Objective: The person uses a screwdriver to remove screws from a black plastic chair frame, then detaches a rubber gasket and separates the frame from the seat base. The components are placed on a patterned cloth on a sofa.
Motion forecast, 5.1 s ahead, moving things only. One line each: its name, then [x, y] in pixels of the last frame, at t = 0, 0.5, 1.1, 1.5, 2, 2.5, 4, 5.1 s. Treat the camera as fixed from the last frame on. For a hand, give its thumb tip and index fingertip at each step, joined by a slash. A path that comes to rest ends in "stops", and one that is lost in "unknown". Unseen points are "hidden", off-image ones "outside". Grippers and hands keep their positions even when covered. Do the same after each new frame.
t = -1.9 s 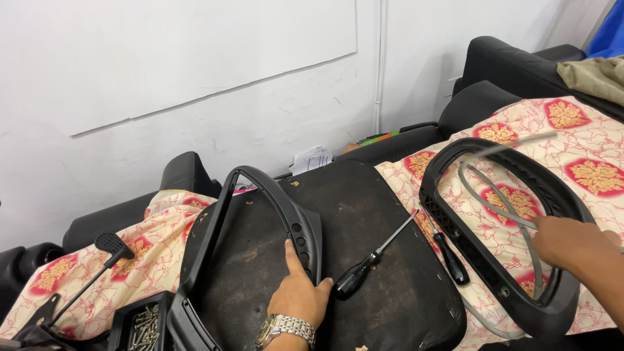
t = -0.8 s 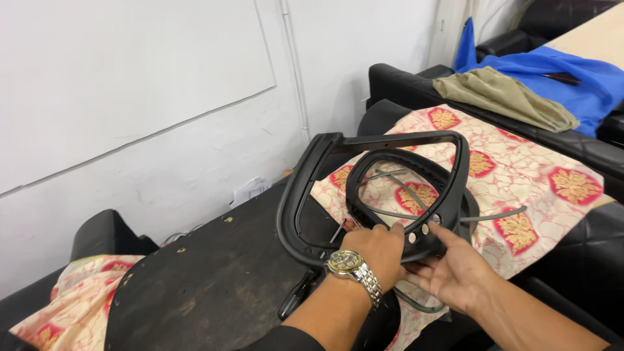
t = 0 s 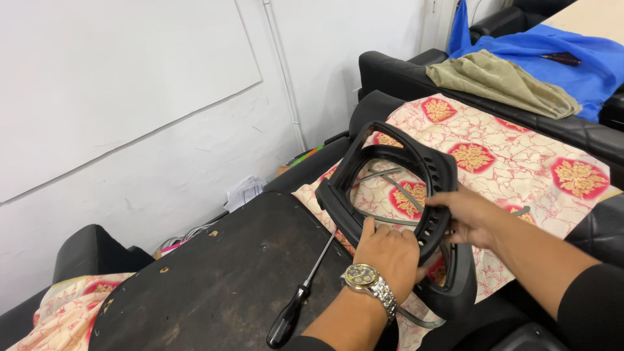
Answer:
black plastic loop armrest frame: [390, 193] [405, 204] [392, 201] [379, 191] [376, 185] [361, 180] [352, 186] [352, 186]
left hand: [425, 273]/[402, 249] [449, 283]/[442, 260] [431, 270]/[431, 244] [427, 267]/[425, 231] [450, 265]/[427, 222] [412, 242]/[414, 211] [542, 340]/[546, 324] outside
right hand: [430, 199]/[432, 193] [458, 201]/[464, 191] [445, 224]/[441, 186] [443, 232]/[443, 203] [467, 272]/[466, 223] [471, 275]/[464, 224] outside outside

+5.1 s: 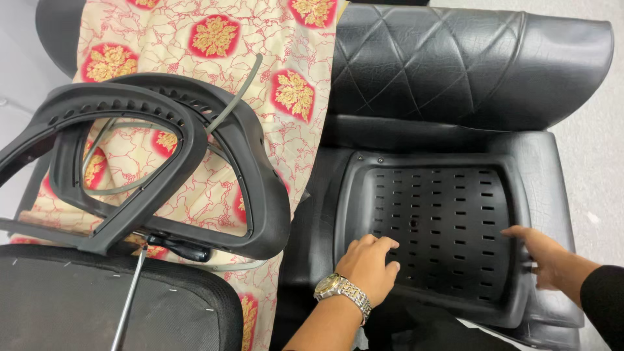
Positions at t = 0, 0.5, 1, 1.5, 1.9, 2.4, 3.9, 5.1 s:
black perforated chair backrest: [429, 234] [414, 238] [454, 207] outside outside outside [252, 94] [252, 94]
left hand: [395, 266]/[394, 247] [398, 272]/[395, 251] [393, 242]/[373, 200] [384, 160]/[325, 105] [174, 4]/[166, 59] [80, 47]/[65, 60] [149, 345]/[116, 319] unknown
right hand: [506, 233]/[522, 242] [471, 231]/[482, 222] [480, 153]/[491, 123] outside outside outside [388, 95]/[381, 98] outside

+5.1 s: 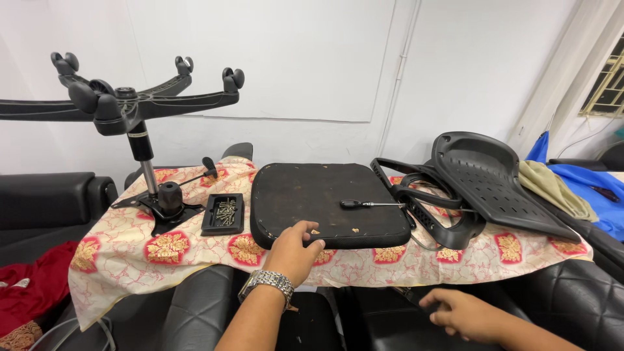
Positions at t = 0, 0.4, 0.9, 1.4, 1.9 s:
left hand: [321, 244]/[314, 227] [292, 268]/[289, 235] [298, 251]/[281, 217] [307, 250]/[290, 218] [304, 252]/[288, 220]
right hand: [434, 319]/[427, 310] [382, 276]/[375, 252] [341, 244]/[344, 217] stops

